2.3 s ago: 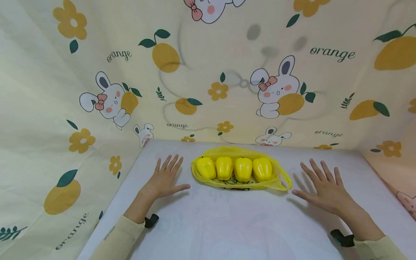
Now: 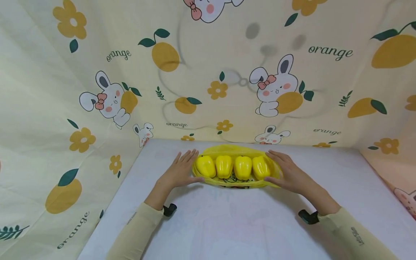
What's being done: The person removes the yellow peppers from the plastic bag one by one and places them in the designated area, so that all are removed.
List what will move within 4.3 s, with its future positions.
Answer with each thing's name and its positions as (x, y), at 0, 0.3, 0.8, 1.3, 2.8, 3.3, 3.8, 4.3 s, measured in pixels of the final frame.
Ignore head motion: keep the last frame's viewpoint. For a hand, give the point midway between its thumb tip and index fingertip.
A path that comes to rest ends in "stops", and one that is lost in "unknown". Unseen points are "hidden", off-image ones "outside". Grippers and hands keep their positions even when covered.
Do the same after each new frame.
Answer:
yellow bell pepper: (261, 168) (261, 168) (261, 168) (261, 168) (262, 166) (266, 164) (274, 162) (280, 159)
right hand: (269, 167) (266, 167) (265, 167) (266, 167) (268, 166) (272, 165) (280, 163) (287, 161)

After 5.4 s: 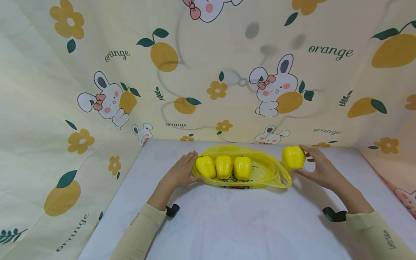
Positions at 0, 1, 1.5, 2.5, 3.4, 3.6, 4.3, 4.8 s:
right hand: (299, 159) (296, 162) (296, 162) (298, 159) (282, 158) (278, 160) (263, 163) (255, 165)

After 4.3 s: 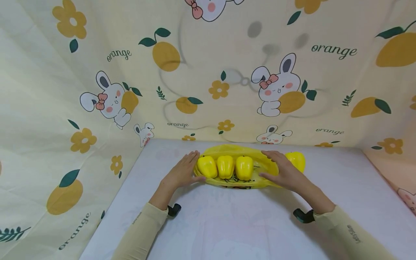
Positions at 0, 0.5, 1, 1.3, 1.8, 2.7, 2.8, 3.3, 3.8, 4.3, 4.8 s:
yellow bell pepper: (244, 168) (244, 168) (244, 168) (244, 168) (244, 168) (245, 167) (246, 167) (250, 164) (255, 162) (264, 161) (274, 158)
right hand: (265, 163) (257, 165) (253, 166) (252, 166) (251, 167) (252, 166) (253, 166) (257, 165) (262, 163) (270, 162) (281, 159)

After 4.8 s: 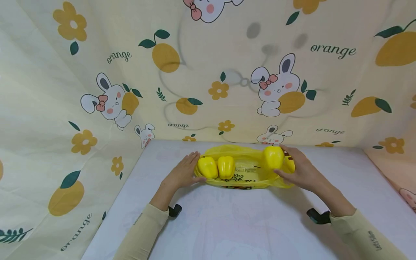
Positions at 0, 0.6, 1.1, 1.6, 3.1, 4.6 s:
yellow bell pepper: (274, 158) (287, 155) (298, 153) (308, 154) (318, 160) (316, 165)
right hand: (281, 159) (294, 157) (305, 155) (315, 155) (324, 161) (323, 165)

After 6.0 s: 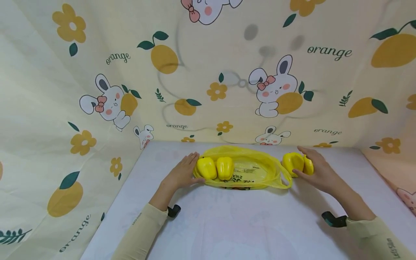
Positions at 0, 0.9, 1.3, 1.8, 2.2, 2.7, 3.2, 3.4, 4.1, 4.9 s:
right hand: (298, 160) (275, 163) (265, 164) (252, 166) (244, 166) (238, 166) (232, 167) (231, 167) (232, 167) (237, 167)

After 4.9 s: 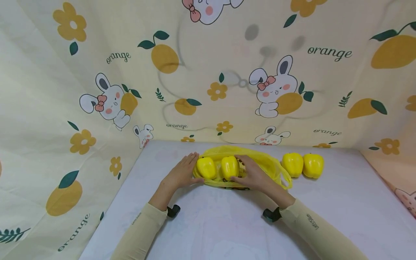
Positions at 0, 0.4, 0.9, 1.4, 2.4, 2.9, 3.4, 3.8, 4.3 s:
yellow bell pepper: (229, 168) (234, 166) (241, 165) (250, 165) (267, 166) (276, 163) (284, 161) (293, 159) (304, 156)
right hand: (236, 167) (240, 166) (248, 165) (257, 165) (274, 167) (283, 165) (292, 162) (301, 160) (312, 158)

